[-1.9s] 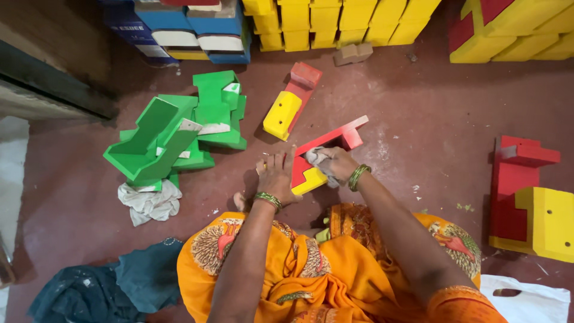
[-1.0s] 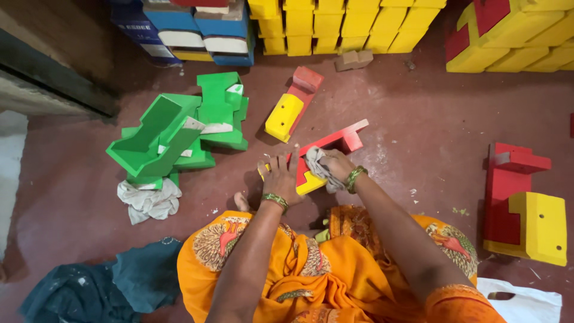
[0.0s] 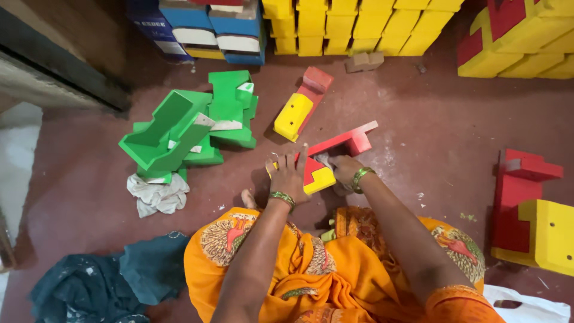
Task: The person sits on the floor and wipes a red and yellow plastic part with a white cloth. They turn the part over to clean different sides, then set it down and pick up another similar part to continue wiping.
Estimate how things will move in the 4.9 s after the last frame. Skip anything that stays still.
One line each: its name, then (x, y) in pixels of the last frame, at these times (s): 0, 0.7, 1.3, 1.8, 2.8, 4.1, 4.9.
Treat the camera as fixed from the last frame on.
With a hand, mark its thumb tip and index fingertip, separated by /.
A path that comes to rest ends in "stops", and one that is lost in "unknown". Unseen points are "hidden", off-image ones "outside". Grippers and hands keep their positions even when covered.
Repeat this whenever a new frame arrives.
red and yellow toy truck part: (321, 155) (316, 156) (285, 102) (271, 110) (326, 157) (326, 163) (331, 154)
white wiping cloth: (328, 165) (394, 167) (303, 189) (300, 206) (355, 149) (335, 186) (308, 166)
left hand: (308, 195)/(303, 144) (313, 189)/(297, 134) (296, 161)/(237, 118) (304, 160)/(243, 120) (323, 175)/(303, 150) (305, 166)/(291, 142) (290, 163)/(296, 157)
right hand: (332, 170)/(328, 166) (406, 161)/(406, 162) (276, 209)/(276, 196) (306, 218)/(306, 205) (351, 154)/(349, 146) (334, 173)/(325, 169) (324, 173)/(325, 155)

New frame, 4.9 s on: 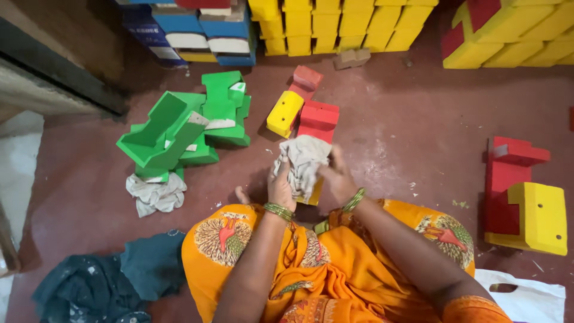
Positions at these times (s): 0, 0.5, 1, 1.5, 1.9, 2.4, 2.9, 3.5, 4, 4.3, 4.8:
white wiping cloth: (303, 161) (316, 170) (326, 135) (309, 170) (316, 155) (315, 154) (319, 148) (319, 150) (318, 148) (322, 150) (311, 162)
left hand: (285, 159)/(292, 154) (289, 157)/(298, 156) (297, 163)/(286, 147) (298, 156)/(300, 155) (273, 157)/(270, 147) (270, 153)/(276, 157) (297, 158)/(296, 155) (308, 161)/(310, 165) (266, 154)/(273, 156) (258, 155)/(256, 152) (289, 156)/(301, 142)
right hand: (320, 168)/(320, 150) (336, 158)/(339, 125) (340, 145)/(345, 142) (329, 151)/(332, 141) (322, 160)/(325, 147) (331, 154)/(329, 138) (340, 147)/(339, 134) (335, 151)/(335, 138) (347, 147)/(349, 133) (348, 141)/(352, 132) (328, 160)/(323, 148)

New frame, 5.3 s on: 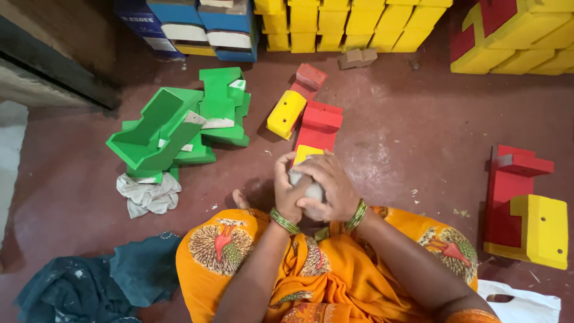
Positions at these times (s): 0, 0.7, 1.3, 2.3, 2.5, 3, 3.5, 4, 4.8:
red and yellow toy truck part: (314, 148) (314, 148) (314, 148) (314, 148) (314, 148) (314, 148) (311, 157) stops
white wiping cloth: (309, 185) (309, 164) (327, 149) (355, 135) (339, 146) (356, 134) (364, 140) (326, 202) (319, 209)
left hand: (308, 175)/(296, 157) (259, 157)/(256, 145) (298, 153)/(297, 147) (266, 154)/(260, 142) (266, 154)/(260, 142) (265, 154)/(259, 141) (297, 156)/(290, 145) (315, 177)/(300, 145) (318, 177)/(300, 143)
right hand: (300, 204)/(300, 168) (323, 179)/(311, 159) (326, 166)/(334, 142) (357, 143)/(346, 135) (345, 158)/(333, 148) (351, 140)/(352, 125) (359, 143)/(365, 124) (321, 200)/(321, 193) (329, 217)/(320, 214)

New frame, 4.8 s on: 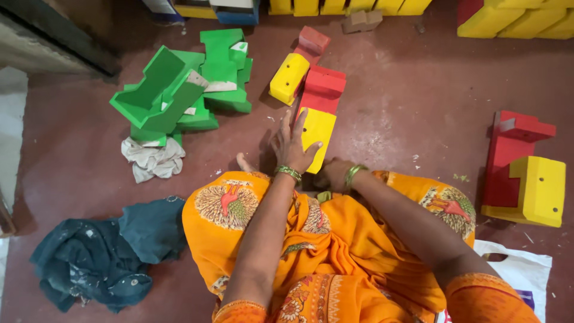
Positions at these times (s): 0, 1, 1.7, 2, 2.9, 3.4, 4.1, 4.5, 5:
white wiping cloth: (321, 179) (335, 163) (323, 126) (300, 178) (316, 180) (322, 177) (349, 130) (372, 112) (365, 116)
left hand: (320, 146)/(303, 112) (322, 145)/(303, 111) (319, 137)/(292, 104) (299, 124)/(290, 100) (323, 138)/(325, 123) (321, 136)/(322, 121) (329, 152)/(300, 113) (291, 165)/(285, 114) (311, 152)/(285, 113)
right hand: (331, 187)/(322, 184) (340, 174)/(335, 163) (328, 144)/(325, 124) (312, 195)/(303, 192) (321, 187)/(321, 185) (329, 174)/(327, 169) (350, 123)/(356, 124) (375, 108)/(390, 101) (362, 126)/(368, 112)

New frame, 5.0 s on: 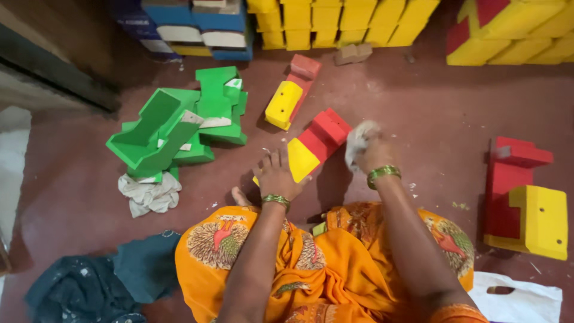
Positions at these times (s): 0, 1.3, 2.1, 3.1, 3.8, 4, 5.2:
red and yellow toy truck part: (307, 151) (307, 151) (309, 167) stops
white wiping cloth: (361, 142) (341, 137) (352, 142) (341, 153) (307, 172) (314, 164) (319, 157)
left hand: (308, 178)/(282, 141) (311, 180)/(286, 142) (298, 193)/(291, 147) (327, 172)/(316, 139) (309, 179)/(300, 155) (305, 174)/(288, 145) (289, 154)/(279, 150)
right hand: (359, 151)/(364, 137) (356, 146)/(346, 140) (362, 150)/(358, 140) (346, 161)/(351, 144) (310, 198)/(301, 158) (310, 175)/(310, 153) (327, 179)/(321, 171)

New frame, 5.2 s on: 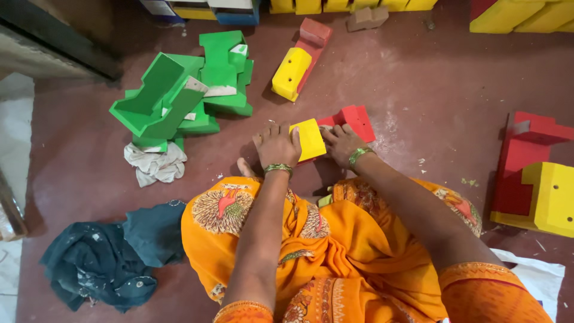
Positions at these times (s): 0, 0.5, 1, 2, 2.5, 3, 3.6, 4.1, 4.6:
white wiping cloth: (326, 133) (336, 152) (323, 115) (326, 130) (323, 133) (334, 124) (328, 134) (357, 104) (361, 138)
right hand: (333, 155)/(328, 147) (347, 154)/(335, 146) (335, 130)/(325, 116) (334, 145)/(327, 128) (334, 142)/(335, 117) (342, 139)/(340, 116) (338, 134)/(332, 122) (367, 120)/(362, 101) (373, 140)/(373, 133)

